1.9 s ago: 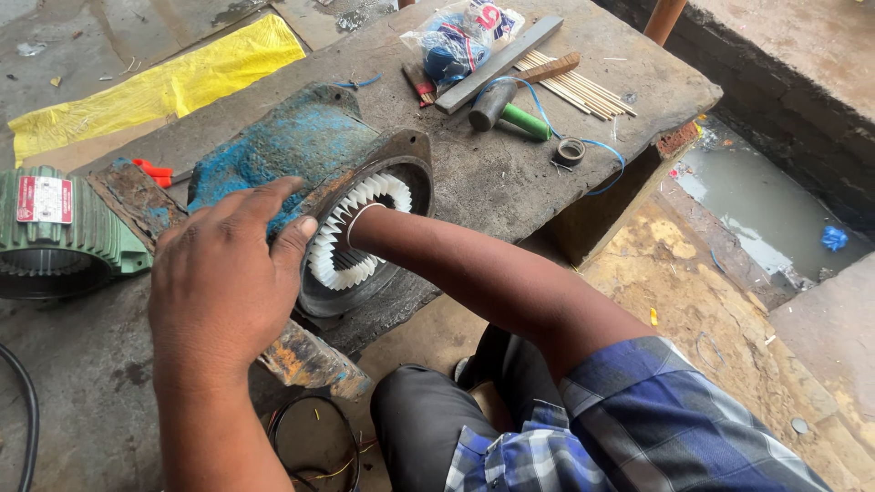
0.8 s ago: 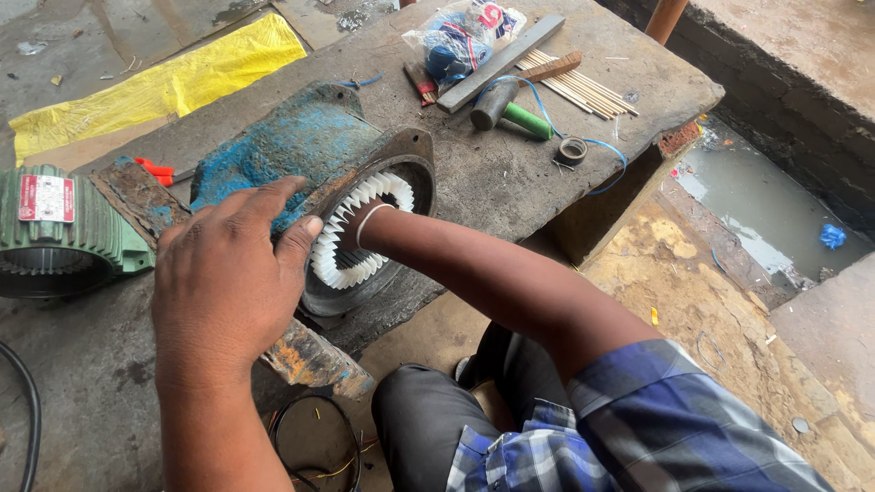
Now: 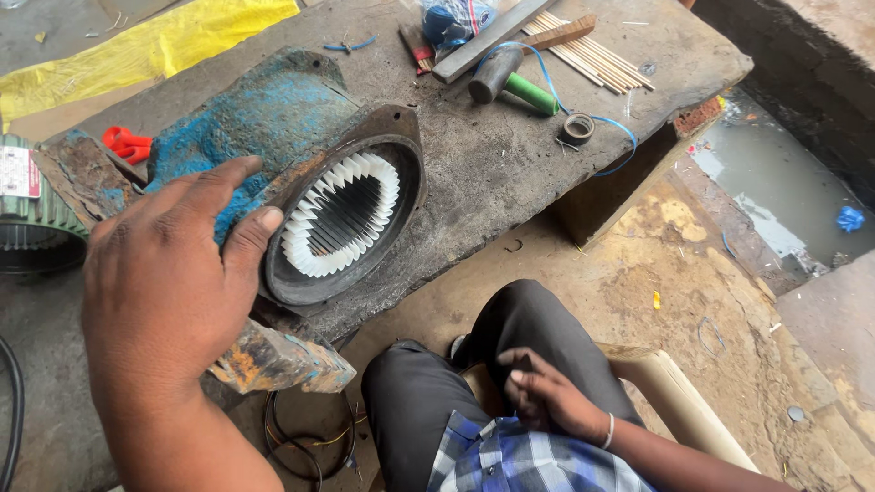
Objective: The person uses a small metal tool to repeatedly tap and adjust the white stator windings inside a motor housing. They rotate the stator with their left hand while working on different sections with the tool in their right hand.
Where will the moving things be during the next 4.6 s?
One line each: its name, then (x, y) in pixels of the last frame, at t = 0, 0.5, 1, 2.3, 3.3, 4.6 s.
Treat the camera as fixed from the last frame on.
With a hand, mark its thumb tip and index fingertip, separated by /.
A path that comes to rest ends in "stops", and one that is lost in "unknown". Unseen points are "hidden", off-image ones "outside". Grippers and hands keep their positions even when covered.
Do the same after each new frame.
small flat metal blade: (524, 364) (505, 343) (481, 327) (412, 250) (389, 263) (388, 257)
right hand: (517, 373)/(501, 362) (511, 354)/(488, 350) (495, 341)/(480, 319) (412, 240)/(409, 234) (403, 255)/(393, 242) (390, 283)/(376, 262)

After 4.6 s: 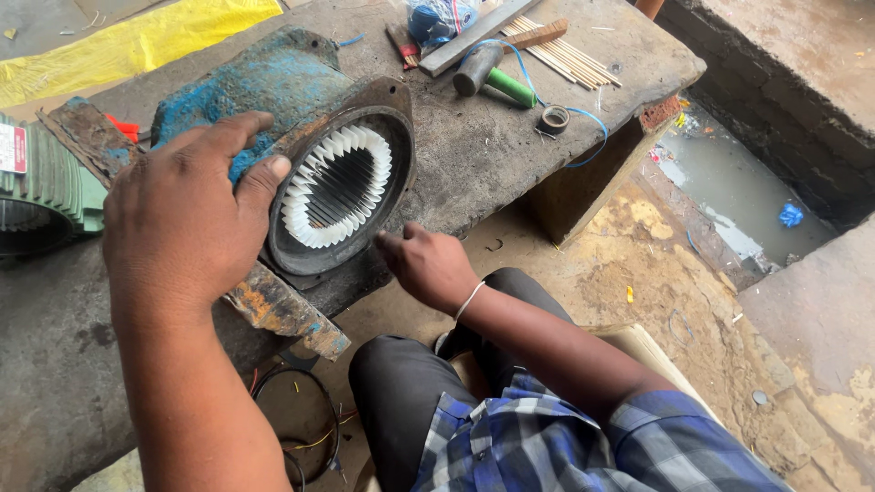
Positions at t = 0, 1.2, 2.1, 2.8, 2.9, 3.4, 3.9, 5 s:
small flat metal blade: (379, 238) (337, 271) (387, 215) (360, 259) (400, 204) (402, 202) (403, 198) (396, 212)
right hand: (381, 262)/(367, 242) (355, 276)/(345, 258) (396, 245)/(389, 226) (375, 267)/(363, 251) (408, 228)/(401, 213) (406, 225)/(399, 207) (406, 229)/(401, 213) (399, 225)/(402, 212)

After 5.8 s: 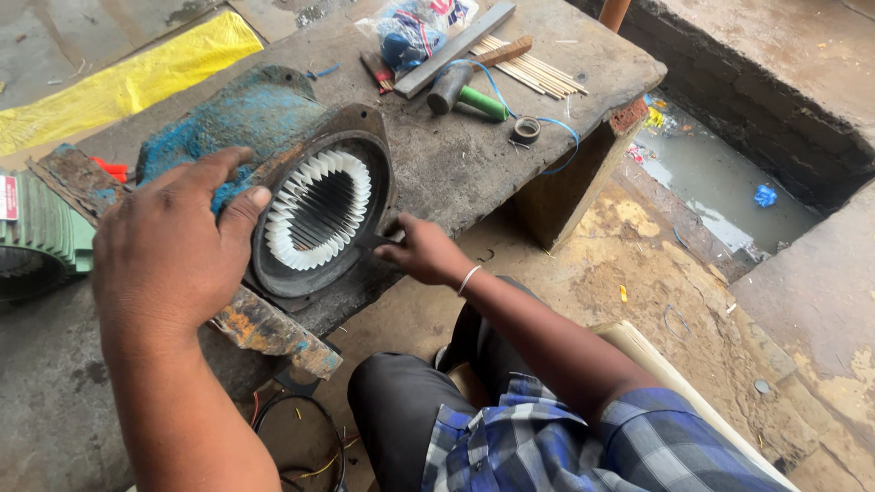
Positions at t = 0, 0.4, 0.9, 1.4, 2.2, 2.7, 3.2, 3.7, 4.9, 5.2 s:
small flat metal blade: (372, 242) (395, 150) (401, 185) (401, 171) (398, 181) (380, 153) (385, 166) (388, 177) (351, 175) (255, 225)
left hand: (263, 193)/(236, 152) (264, 191)/(235, 152) (266, 190)/(236, 150) (271, 192)/(244, 151) (270, 187)/(243, 145) (273, 190)/(245, 145) (272, 186)/(244, 142) (271, 187)/(245, 144) (260, 181)/(242, 147) (206, 152)/(211, 116)
right hand: (378, 251)/(387, 236) (409, 171)/(417, 157) (401, 187)/(416, 189) (403, 181)/(419, 187) (400, 182)/(416, 192) (386, 165)/(398, 156) (406, 184)/(420, 183) (406, 183)/(422, 199) (359, 191)/(363, 183) (340, 251)/(305, 223)

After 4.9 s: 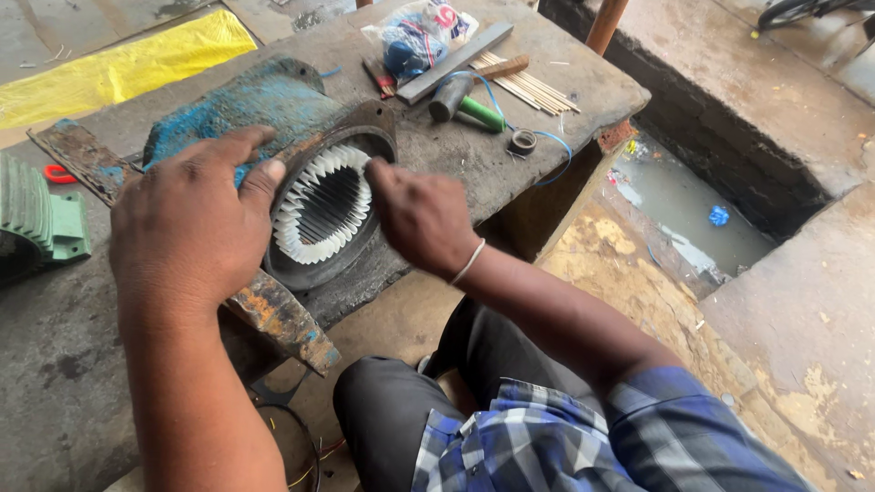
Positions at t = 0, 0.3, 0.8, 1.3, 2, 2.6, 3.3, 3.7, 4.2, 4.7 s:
small flat metal blade: (362, 169) (271, 211) (374, 156) (308, 212) (311, 280) (313, 287) (357, 260) (307, 288) (341, 266) (351, 249)
left hand: (279, 167)/(260, 132) (233, 131)/(237, 98) (249, 125)/(246, 120) (246, 130)/(244, 124) (236, 124)/(238, 123) (230, 133)/(231, 131) (236, 136)/(235, 136) (241, 137)/(239, 135) (252, 144)/(250, 138) (257, 145)/(253, 140)
right hand: (369, 186)/(374, 178) (353, 242)/(321, 211) (381, 180)/(369, 180) (326, 201)/(317, 216) (309, 274)/(316, 274) (342, 299)/(325, 280) (368, 271)/(364, 256) (333, 300)/(317, 280) (357, 290)/(345, 275) (369, 276)/(354, 253)

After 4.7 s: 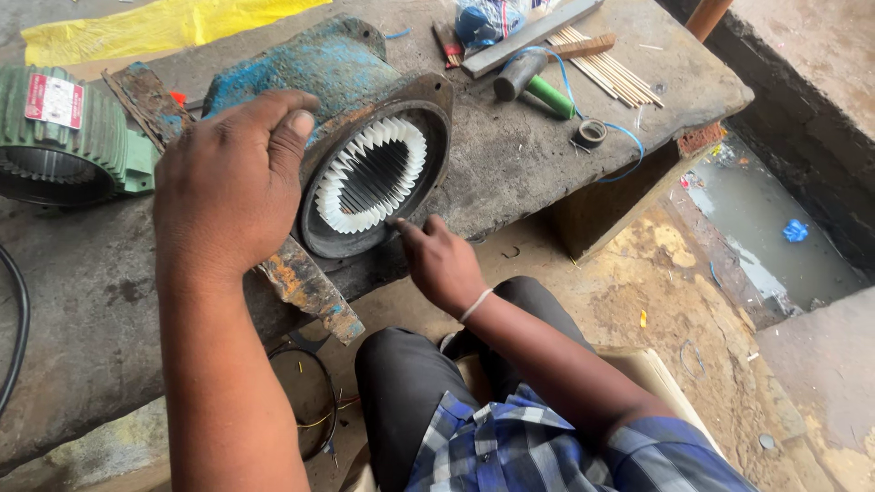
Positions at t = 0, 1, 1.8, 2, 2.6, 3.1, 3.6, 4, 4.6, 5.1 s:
small flat metal blade: (391, 223) (401, 217) (371, 251) (391, 240) (359, 245) (387, 226) (357, 243) (372, 245) (351, 246) (394, 221)
right hand: (404, 252)/(393, 227) (405, 246)/(394, 223) (391, 262)/(385, 251) (398, 250)/(398, 244) (368, 248)/(374, 241) (382, 237)/(392, 230) (374, 241)/(373, 233) (371, 247)/(371, 239) (367, 251)/(370, 240) (391, 236)/(396, 231)

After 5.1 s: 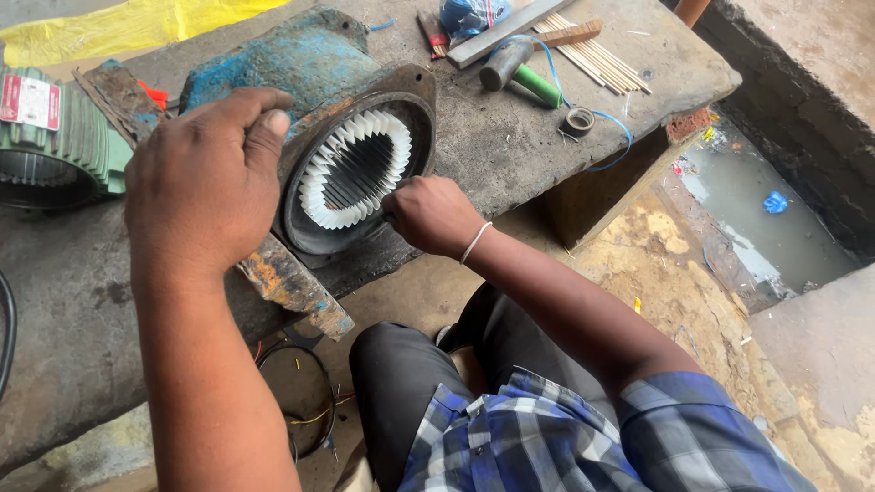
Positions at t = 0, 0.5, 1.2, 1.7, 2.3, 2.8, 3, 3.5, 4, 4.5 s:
blue rusty motor housing with stator: (294, 123) (297, 121) (294, 122) (286, 123) (279, 128) stops
small flat metal blade: (381, 216) (368, 230) (420, 188) (454, 181) (415, 189) (422, 177) (422, 180) (412, 204) (379, 228) (399, 215)
right hand: (379, 231)/(385, 226) (384, 226)/(385, 220) (426, 195)/(425, 178) (444, 189)/(441, 175) (425, 211)/(422, 195) (425, 207)/(419, 191) (422, 202)/(422, 200) (413, 221)/(415, 215) (392, 233)/(391, 223) (405, 215)/(413, 213)

